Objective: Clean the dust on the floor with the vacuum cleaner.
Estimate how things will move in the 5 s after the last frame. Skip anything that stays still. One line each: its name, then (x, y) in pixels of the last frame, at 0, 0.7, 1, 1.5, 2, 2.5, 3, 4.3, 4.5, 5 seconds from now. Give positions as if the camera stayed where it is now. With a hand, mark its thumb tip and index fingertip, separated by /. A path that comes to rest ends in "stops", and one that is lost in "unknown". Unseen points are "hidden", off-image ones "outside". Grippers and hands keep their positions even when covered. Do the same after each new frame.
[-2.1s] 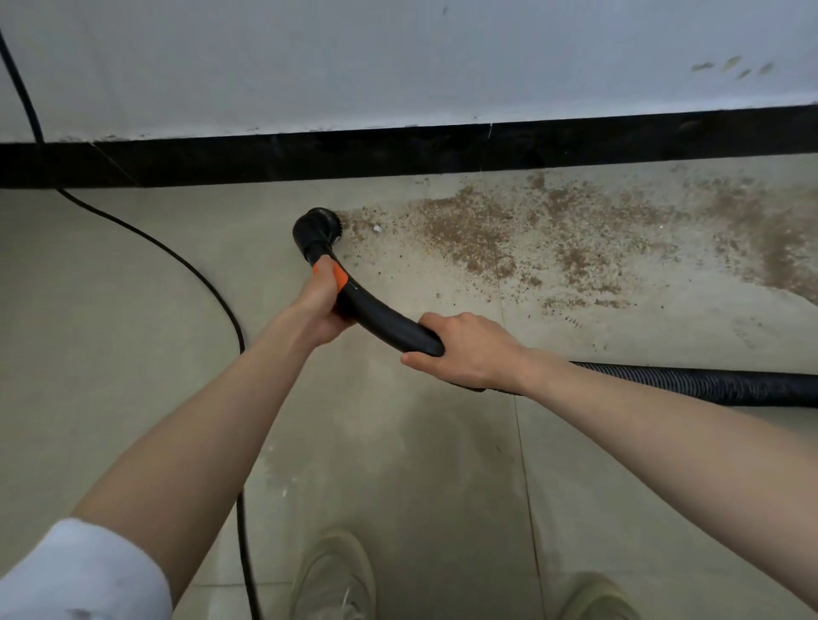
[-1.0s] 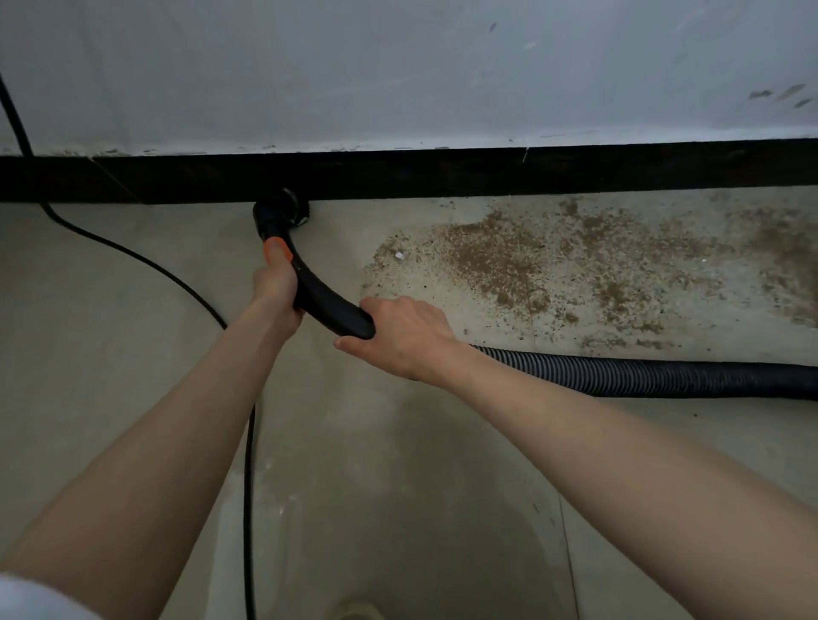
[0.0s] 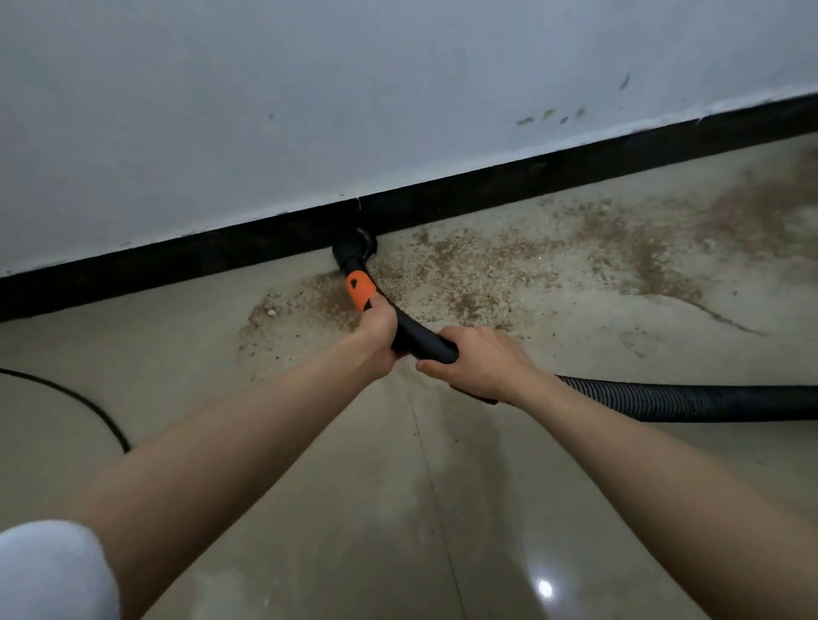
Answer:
black vacuum hose with orange-trimmed handle and brush nozzle: (415, 337) (486, 316) (466, 323) (290, 426) (274, 409) (342, 375) (444, 350) (507, 328) (532, 316) (487, 345)
left hand: (379, 293)/(393, 315) (467, 268)/(468, 298) (436, 271)/(443, 300) (233, 376)/(262, 390) (234, 359)/(258, 376) (309, 323)/(326, 345) (414, 294)/(421, 320) (466, 272)/(477, 300) (495, 256)/(506, 286) (441, 283)/(458, 316)
right hand: (415, 358)/(437, 352) (482, 334)/(511, 339) (465, 343)/(499, 341) (276, 454)/(320, 435) (255, 435)/(301, 426) (326, 397)/(368, 395) (436, 365)/(469, 369) (495, 338)/(523, 344) (516, 324)/(548, 338) (475, 354)/(510, 358)

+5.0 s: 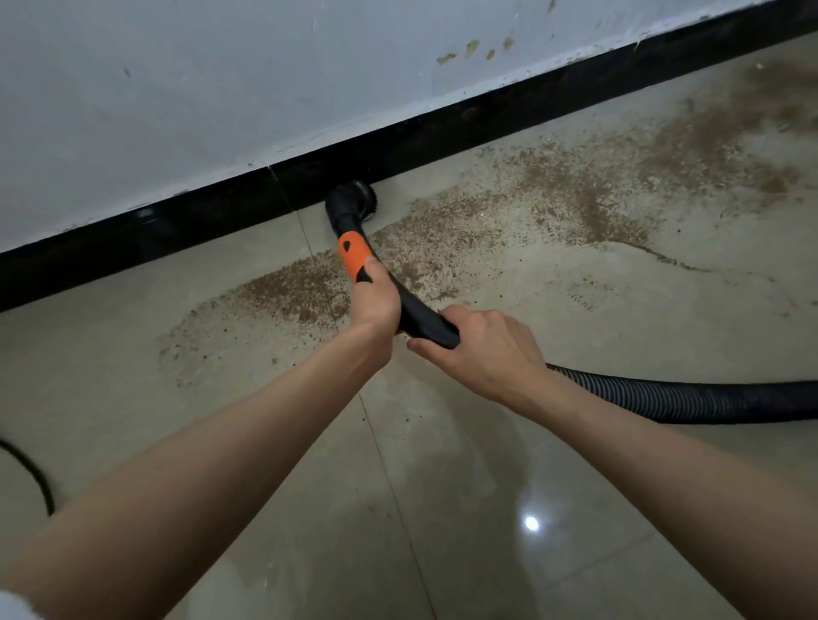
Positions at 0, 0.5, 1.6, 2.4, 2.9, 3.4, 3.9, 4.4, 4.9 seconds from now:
black vacuum hose with orange-trimmed handle and brush nozzle: (422, 320) (422, 320) (357, 357) (167, 495) (210, 476) (274, 440) (335, 414) (369, 389) (419, 354)
left hand: (367, 257)/(390, 291) (376, 260)/(391, 287) (308, 276)/(330, 305) (104, 437)/(142, 450) (148, 414)/(189, 432) (220, 373)/(252, 399) (282, 345)/(308, 373) (325, 319)/(346, 348) (379, 286)/(397, 318)
right hand: (405, 333)/(445, 332) (403, 336)/(444, 344) (327, 383)/(378, 387) (128, 544)/(196, 515) (174, 517)/(237, 491) (249, 474)/(304, 457) (313, 442)/(362, 434) (351, 414)/(398, 410) (403, 374)/(447, 378)

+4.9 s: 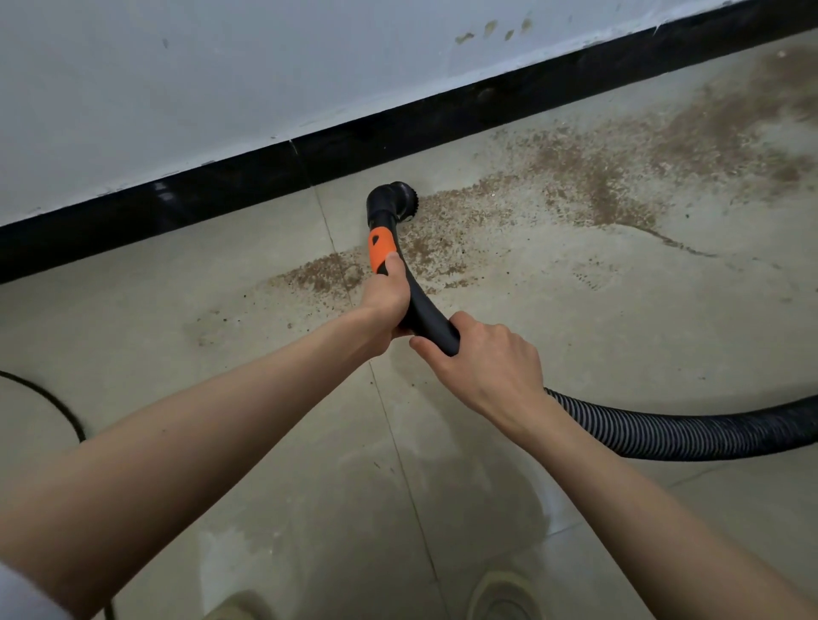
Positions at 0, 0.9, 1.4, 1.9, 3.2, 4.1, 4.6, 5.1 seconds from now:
black vacuum hose with orange-trimmed handle and brush nozzle: (427, 318) (461, 286) (400, 305) (360, 315) (265, 434) (264, 490) (298, 493) (353, 461)
left hand: (391, 255)/(407, 286) (432, 217)/(442, 251) (367, 236)/(379, 269) (325, 250)/(338, 281) (216, 371)/(254, 388) (208, 445)/(243, 458) (227, 435)/(270, 439) (292, 403)/(327, 409)
right hand: (411, 332)/(452, 340) (448, 293)/(480, 310) (382, 313)/(419, 326) (342, 330)/(383, 336) (235, 469)/(289, 453) (241, 524)/(292, 516) (291, 528)/(350, 518) (348, 495)/(406, 501)

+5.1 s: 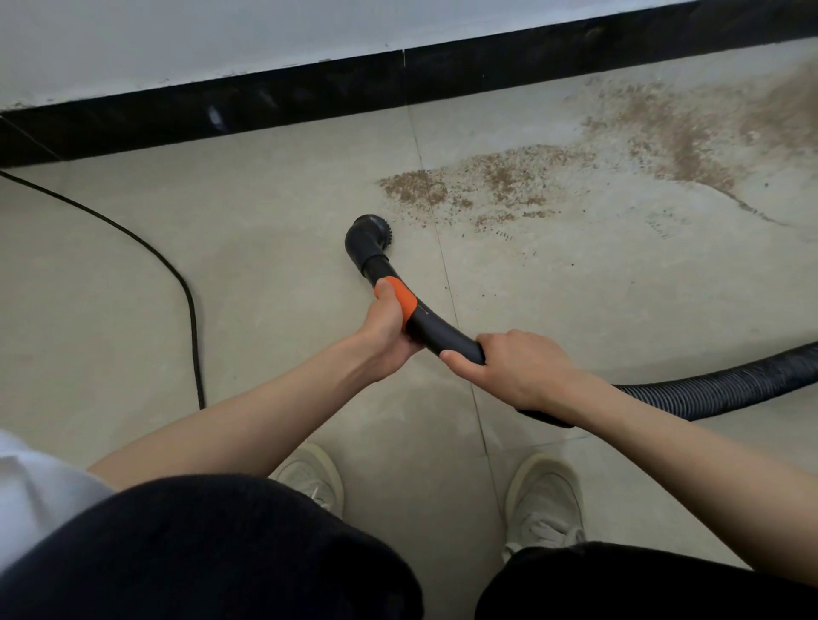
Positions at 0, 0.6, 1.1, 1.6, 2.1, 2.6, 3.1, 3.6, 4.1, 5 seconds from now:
black vacuum hose with orange-trimmed handle and brush nozzle: (440, 335) (402, 289) (407, 259) (397, 277) (424, 280) (473, 262) (556, 224) (559, 221) (422, 291) (464, 292)
left hand: (391, 279)/(412, 298) (360, 236)/(381, 257) (383, 210)/(400, 232) (372, 202)/(386, 229) (395, 212)/(410, 239) (449, 208)/(464, 240) (547, 163)/(543, 205) (540, 161)/(545, 206) (390, 229)/(408, 263) (438, 233)/(454, 268)
right hand: (441, 353)/(487, 368) (396, 300)/(444, 321) (399, 267)/(442, 301) (392, 290)/(417, 313) (424, 298)/(456, 323) (473, 273)/(505, 308) (554, 229)/(575, 273) (557, 224)/(594, 266) (423, 303)/(471, 334) (466, 305)/(512, 339)

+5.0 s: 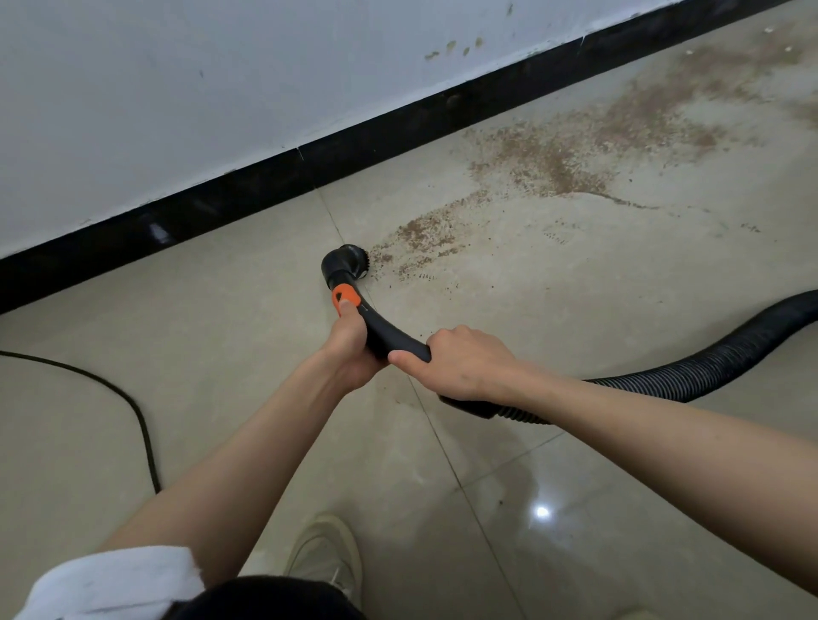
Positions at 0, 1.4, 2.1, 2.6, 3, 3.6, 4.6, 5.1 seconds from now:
black vacuum hose with orange-trimmed handle and brush nozzle: (389, 339) (465, 272) (481, 252) (532, 255) (459, 292) (370, 400) (428, 381) (388, 359)
left hand: (354, 293)/(382, 319) (434, 225)/(454, 261) (460, 200)/(469, 240) (514, 206)/(522, 243) (424, 234)/(438, 264) (320, 349)/(349, 368) (377, 332)/(404, 347) (342, 309)/(370, 325)
right hand: (387, 350)/(437, 370) (465, 278)/(507, 302) (476, 256)/(509, 285) (531, 261)/(566, 292) (456, 298)/(499, 321) (369, 413)/(411, 416) (432, 396)/(480, 411) (390, 372)/(437, 383)

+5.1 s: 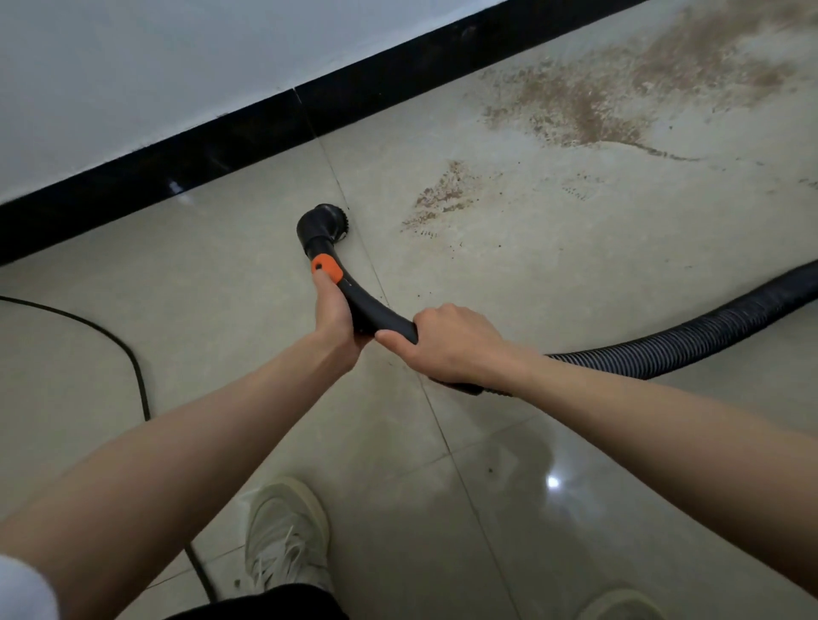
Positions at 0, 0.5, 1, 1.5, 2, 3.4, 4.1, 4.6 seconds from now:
black vacuum hose with orange-trimmed handle and brush nozzle: (377, 317) (427, 405) (472, 409) (512, 419) (549, 415) (463, 275) (483, 216) (472, 277)
left hand: (331, 262)/(363, 282) (368, 350)/(385, 360) (428, 370)/(446, 380) (432, 350)/(456, 366) (466, 358)/(501, 382) (422, 231)/(451, 251) (460, 173)/(480, 193) (426, 231)/(455, 251)
right hand: (375, 329)/(425, 344) (450, 429)/(489, 434) (474, 423)/(515, 432) (510, 429)/(552, 443) (517, 416)/(556, 430) (433, 267)/(474, 295) (459, 204)/(488, 234) (444, 269)/(484, 300)

